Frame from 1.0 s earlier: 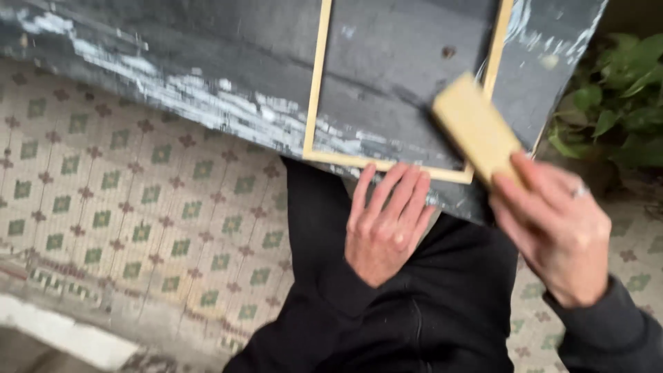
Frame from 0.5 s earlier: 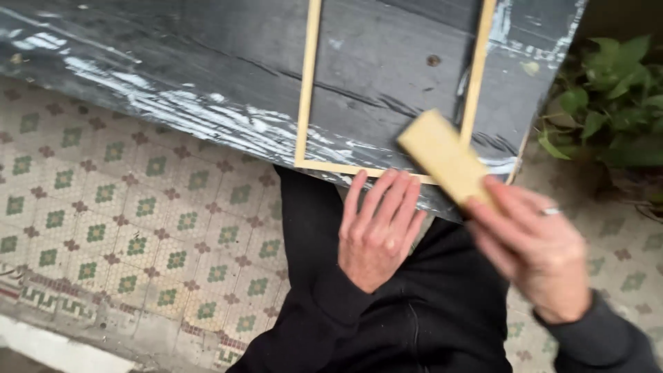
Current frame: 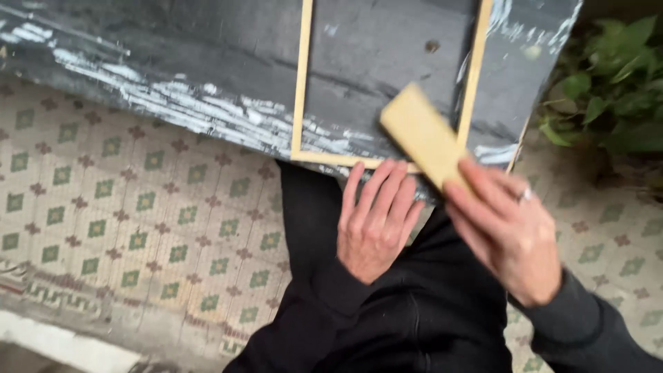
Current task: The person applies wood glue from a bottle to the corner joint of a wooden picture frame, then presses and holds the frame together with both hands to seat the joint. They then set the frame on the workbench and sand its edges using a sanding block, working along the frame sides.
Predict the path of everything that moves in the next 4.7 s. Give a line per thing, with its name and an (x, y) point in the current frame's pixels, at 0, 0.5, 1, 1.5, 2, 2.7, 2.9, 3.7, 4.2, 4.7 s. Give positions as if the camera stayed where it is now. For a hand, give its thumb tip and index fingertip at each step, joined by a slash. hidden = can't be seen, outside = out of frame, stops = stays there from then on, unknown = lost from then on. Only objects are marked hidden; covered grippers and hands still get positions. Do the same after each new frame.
rectangular wooden picture frame: (387, 66) (390, 66) (391, 71) (382, 64) (381, 66) (384, 59) (378, 55) (424, 32) (382, 78) (353, 87)
pale yellow sanding block: (433, 147) (448, 122) (470, 141) (443, 163) (424, 154) (623, 198) (616, 187) (647, 221) (640, 228) (470, 155)
left hand: (420, 202)/(412, 178) (416, 201)/(406, 178) (415, 203)/(405, 178) (415, 199)/(408, 169) (415, 199)/(408, 169) (428, 206)/(417, 174) (437, 211)/(427, 178) (527, 61)/(490, 14) (381, 178)/(403, 153) (383, 192)/(398, 173)
right hand: (467, 211)/(463, 182) (468, 200)/(462, 168) (481, 201)/(479, 172) (473, 207)/(471, 179) (460, 212)/(459, 183) (612, 260)/(616, 244) (607, 243)/(604, 216) (622, 272)/outside (626, 275)/outside (482, 217)/(489, 182)

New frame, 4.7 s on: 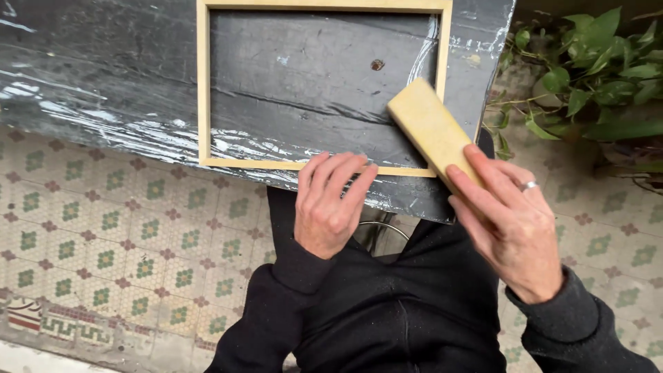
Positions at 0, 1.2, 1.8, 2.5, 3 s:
pale yellow sanding block: (440, 143) (451, 145) (439, 133) (428, 166) (405, 156)
right hand: (459, 202)/(460, 167) (448, 201)/(441, 170) (449, 199)/(445, 169) (453, 210)/(448, 180) (445, 211)/(437, 179)

